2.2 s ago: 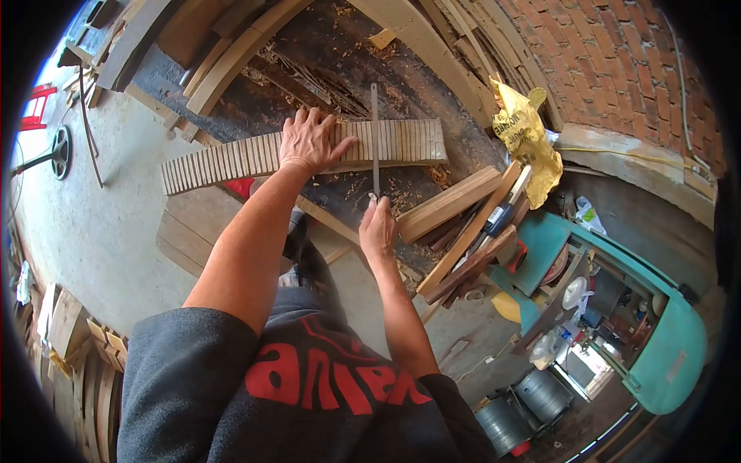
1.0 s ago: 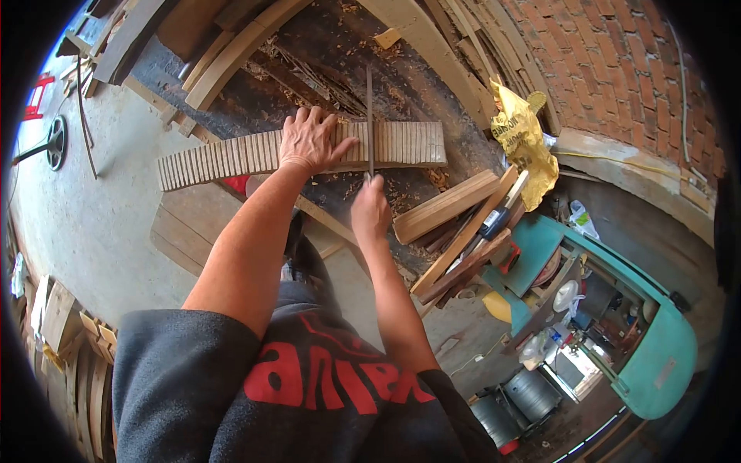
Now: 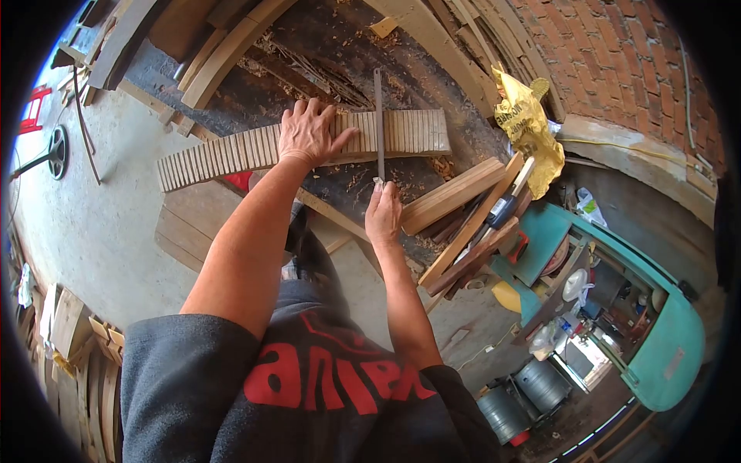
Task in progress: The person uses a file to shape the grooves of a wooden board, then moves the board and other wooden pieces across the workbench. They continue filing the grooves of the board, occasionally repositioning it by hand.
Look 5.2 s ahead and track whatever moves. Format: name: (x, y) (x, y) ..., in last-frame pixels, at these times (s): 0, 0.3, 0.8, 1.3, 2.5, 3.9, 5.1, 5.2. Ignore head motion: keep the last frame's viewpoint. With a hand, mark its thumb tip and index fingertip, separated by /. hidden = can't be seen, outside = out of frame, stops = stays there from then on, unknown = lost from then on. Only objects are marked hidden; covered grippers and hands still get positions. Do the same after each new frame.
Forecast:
long metal file: (380, 126) (376, 105) (376, 103) (375, 120) (376, 109) (376, 134) (378, 136) (376, 115)
right hand: (376, 186)/(381, 190) (374, 166)/(378, 169) (372, 165)/(379, 169) (373, 178)/(379, 181) (373, 171)/(380, 175) (372, 189)/(380, 194) (376, 190)/(382, 191) (375, 175)/(381, 178)

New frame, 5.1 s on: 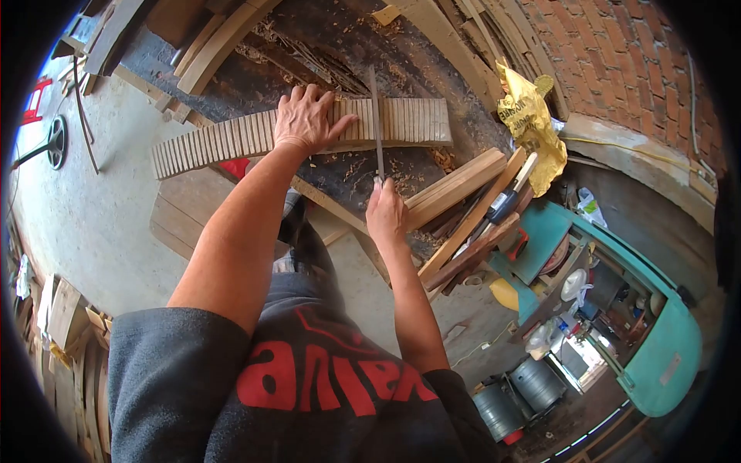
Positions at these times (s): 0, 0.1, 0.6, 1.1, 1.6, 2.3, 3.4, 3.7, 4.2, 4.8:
long metal file: (377, 124) (376, 102) (374, 87) (375, 89) (375, 107) (376, 111) (379, 129) (378, 94) (377, 120) (378, 118)
right hand: (374, 179)/(380, 181) (373, 164)/(380, 167) (371, 148)/(377, 151) (373, 151)/(380, 156) (375, 168)/(381, 173) (373, 171)/(379, 176) (369, 180)/(377, 186) (369, 159)/(376, 165) (369, 175)/(376, 179) (370, 176)/(377, 183)

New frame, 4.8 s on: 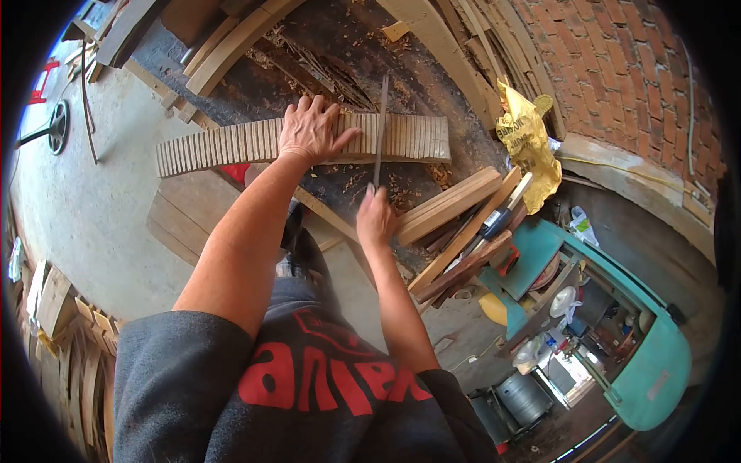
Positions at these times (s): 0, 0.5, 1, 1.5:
long metal file: (381, 133) (381, 109) (379, 104) (374, 151)
right hand: (369, 189)/(375, 196) (370, 172)/(377, 178) (371, 170)/(378, 175) (369, 194)/(373, 199)

